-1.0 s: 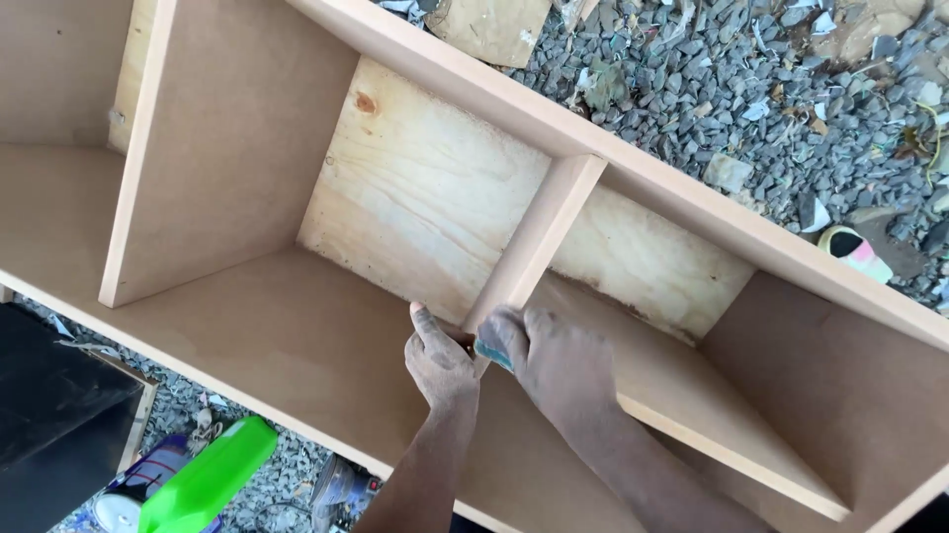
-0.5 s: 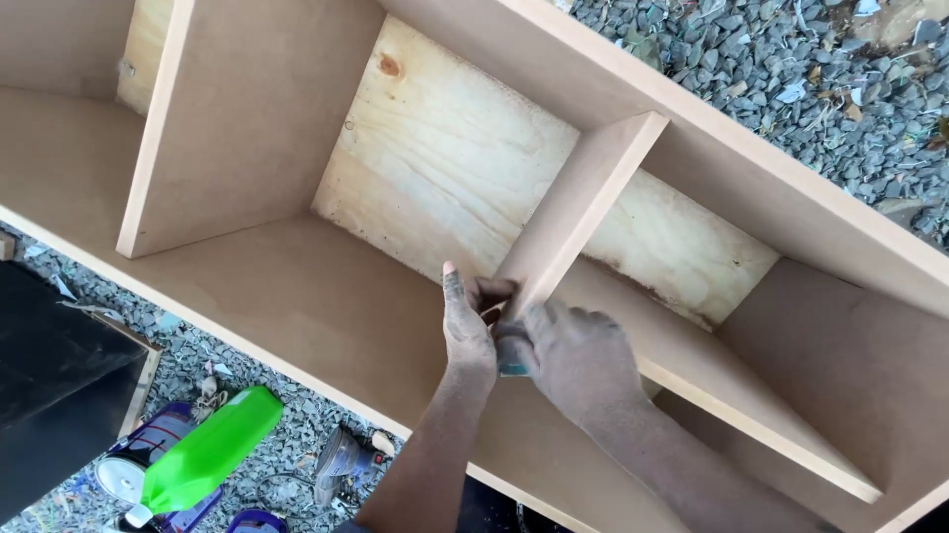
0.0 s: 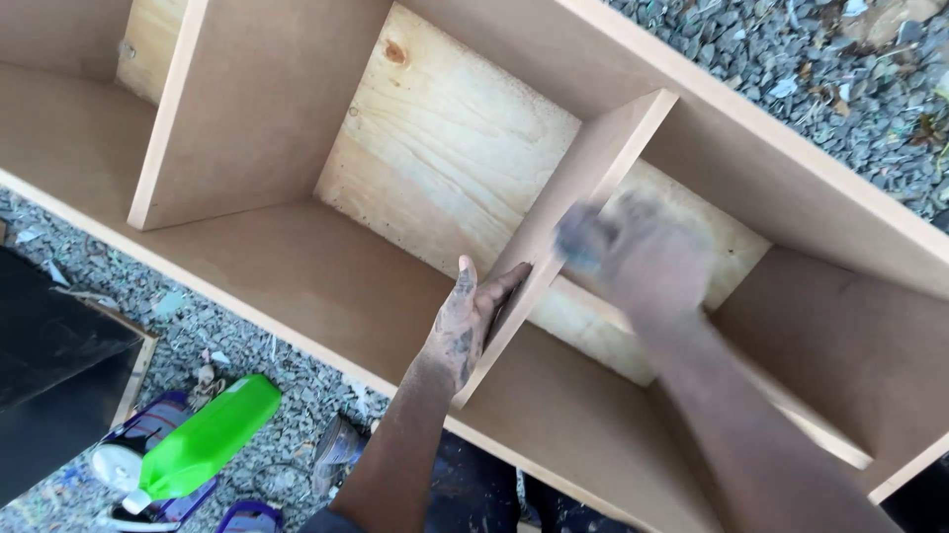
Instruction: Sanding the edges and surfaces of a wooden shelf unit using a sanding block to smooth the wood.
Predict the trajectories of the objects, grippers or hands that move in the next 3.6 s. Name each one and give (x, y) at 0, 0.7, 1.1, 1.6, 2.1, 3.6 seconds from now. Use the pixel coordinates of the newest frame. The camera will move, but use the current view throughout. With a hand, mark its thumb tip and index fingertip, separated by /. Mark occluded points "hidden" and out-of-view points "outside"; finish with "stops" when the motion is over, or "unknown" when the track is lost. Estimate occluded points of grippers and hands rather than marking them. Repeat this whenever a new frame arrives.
sanding block: (581, 237) (495, 385) (530, 408) (503, 464) (495, 450) (492, 453)
left hand: (465, 254)/(526, 259) (483, 340)/(489, 324) (503, 355)/(490, 321) (368, 375)/(317, 349) (422, 401)/(422, 395) (379, 424)/(431, 402)
right hand: (509, 319)/(540, 320) (490, 378)/(520, 371) (502, 424)/(533, 396) (511, 486)/(517, 433) (501, 467)/(496, 438) (472, 459)/(504, 425)

